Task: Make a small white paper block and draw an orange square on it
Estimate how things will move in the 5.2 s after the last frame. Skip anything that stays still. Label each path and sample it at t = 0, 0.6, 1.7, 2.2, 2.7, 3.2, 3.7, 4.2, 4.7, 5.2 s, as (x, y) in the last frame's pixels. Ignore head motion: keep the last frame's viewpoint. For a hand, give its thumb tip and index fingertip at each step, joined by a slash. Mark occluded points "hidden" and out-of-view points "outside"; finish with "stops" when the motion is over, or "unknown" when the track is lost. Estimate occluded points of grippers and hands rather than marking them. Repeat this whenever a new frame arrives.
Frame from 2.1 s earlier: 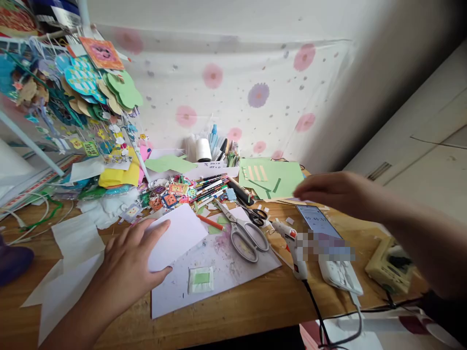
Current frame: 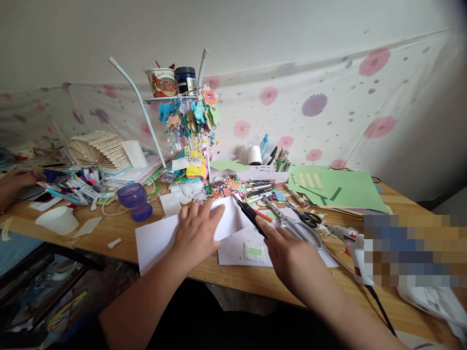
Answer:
long white paper strip: (190, 231) (170, 207) (229, 258) (227, 255) (151, 228) (156, 230) stops
black utility knife: (252, 216) (253, 239) (260, 209) (268, 212) (272, 209) (295, 214) (270, 250) (264, 253) (275, 235) (257, 237)
small white paper rectangle: hidden hidden hidden (280, 252) (263, 229) (236, 224) (235, 227) (233, 230) (239, 237) (249, 258)
left hand: (218, 234)/(223, 207) (196, 208)/(195, 180) (232, 275)/(246, 240) (237, 278)/(241, 236) (193, 231)/(194, 204) (239, 225)/(234, 233) (234, 234)/(230, 247) (232, 236)/(228, 250) (234, 239)/(225, 253) (249, 261)/(237, 272)
right hand: (272, 240)/(256, 218) (280, 268)/(257, 241) (270, 227)/(256, 240) (279, 222)/(267, 233) (263, 220)/(259, 225) (291, 235)/(309, 202) (286, 278)/(272, 246) (283, 283)/(265, 249) (281, 262)/(269, 236) (258, 245)/(260, 259)

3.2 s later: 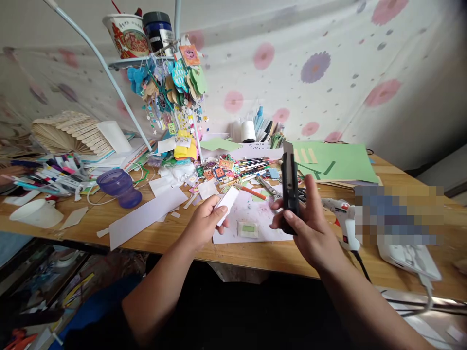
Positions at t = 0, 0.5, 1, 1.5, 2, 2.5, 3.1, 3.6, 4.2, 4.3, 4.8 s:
black utility knife: (290, 190) (262, 227) (256, 231) (267, 213) (248, 217) (274, 199) (257, 198) (264, 203) (263, 212) stops
white hot glue gun: (346, 219) (346, 219) (346, 219) (346, 219) (346, 219) (346, 219) (346, 219) (346, 219) (346, 219) (346, 212) (341, 232)
small white paper rectangle: (227, 204) (226, 208) (225, 211) (230, 217) (241, 237) (162, 209) (156, 209) stops
tiny white paper square: hidden hidden hidden hidden hidden hidden (249, 227) (237, 226) (242, 222) (243, 221) (241, 215)
left hand: (230, 205)/(226, 213) (226, 214)/(222, 227) (224, 217)/(220, 230) (225, 220)/(216, 234) (241, 240)/(230, 250) (168, 204)/(167, 210) (249, 227)/(246, 227) (237, 216)/(234, 214) (242, 223)/(240, 222) (242, 223)/(238, 222) (240, 212)/(233, 216)
right hand: (284, 211)/(304, 176) (278, 251)/(265, 223) (275, 256)/(258, 226) (274, 238)/(262, 214) (250, 224)/(252, 237) (269, 207)/(267, 213) (246, 219)/(247, 226) (273, 218)/(262, 207) (348, 233)/(361, 233) (340, 225)/(356, 224) (316, 241)/(315, 236)

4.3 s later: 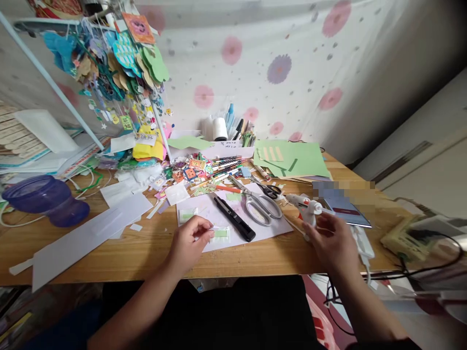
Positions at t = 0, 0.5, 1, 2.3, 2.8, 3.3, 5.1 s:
white hot glue gun: (307, 209) (305, 232) (267, 256) (260, 265) (261, 262) (290, 236) hidden
left hand: (213, 232)/(208, 231) (208, 221)/(201, 226) (216, 236)/(208, 237) (210, 242)/(202, 239) (208, 238)/(204, 237) (218, 237)/(222, 235) (181, 217)/(183, 211)
right hand: (303, 221)/(315, 218) (283, 243)/(283, 236) (253, 271)/(250, 264) (252, 277)/(247, 274) (253, 276)/(249, 276) (275, 246)/(271, 247) unknown

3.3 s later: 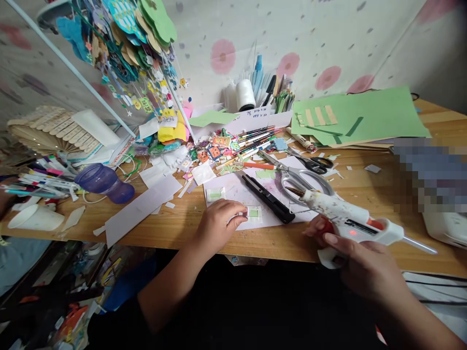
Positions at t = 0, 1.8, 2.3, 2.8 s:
white hot glue gun: (349, 220) hidden hidden (312, 223)
left hand: (248, 216)/(251, 214) (208, 195)/(209, 190) (211, 201)/(209, 193) (210, 208)/(215, 196)

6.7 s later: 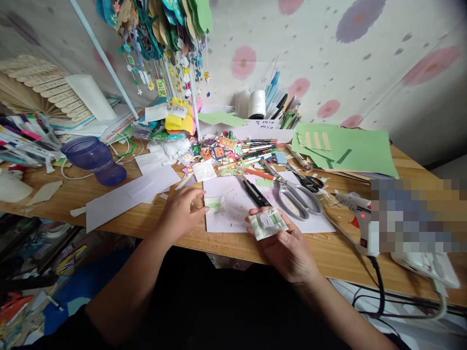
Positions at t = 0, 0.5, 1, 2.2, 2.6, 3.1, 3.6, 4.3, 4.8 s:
white paper pad with green patch: (268, 224) (265, 222) (270, 231) (254, 216) (252, 215) (252, 214) (245, 213) (250, 222) (246, 223)
white paper pad with green patch: (215, 204) (222, 204) (248, 217) (249, 214) (249, 214) (250, 212) (241, 212) (249, 221) (245, 222)
left hand: (206, 208)/(207, 195) (214, 212)/(215, 208) (229, 218)/(244, 219) (247, 229)/(242, 221) (246, 229)/(246, 216) (247, 232)/(249, 221) (239, 222)/(241, 215) (247, 228)/(246, 226) (247, 226)/(241, 230)
right hand: (281, 232)/(266, 211) (276, 230)/(262, 210) (285, 234)/(266, 215) (246, 229)/(258, 224) (246, 226)/(249, 221) (246, 223)/(248, 221) (247, 223)/(246, 217) (253, 220)/(252, 212) (250, 222)/(246, 217)

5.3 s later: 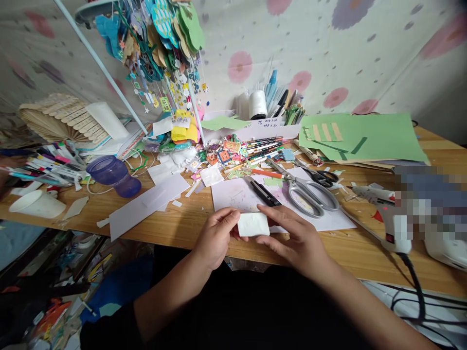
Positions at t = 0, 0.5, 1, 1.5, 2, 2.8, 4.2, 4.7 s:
white paper pad with green patch: (253, 225) (253, 229) (259, 234) (259, 225) (256, 222) (236, 207) (240, 198) (240, 198)
white paper pad with green patch: (253, 225) (253, 229) (259, 232) (259, 225) (256, 220) (236, 207) (240, 197) (240, 197)
left hand: (242, 211)/(245, 222) (244, 216)/(246, 224) (251, 233)/(257, 230) (257, 226)/(258, 231) (257, 226)/(256, 225) (227, 208)/(229, 204) (216, 165)/(219, 169) (217, 167)/(221, 171)
right hand: (259, 237)/(256, 207) (262, 242)/(254, 214) (263, 234)/(260, 230) (276, 227)/(265, 221) (258, 223)/(258, 224) (269, 206)/(267, 194) (248, 149)/(249, 144) (248, 149)/(249, 144)

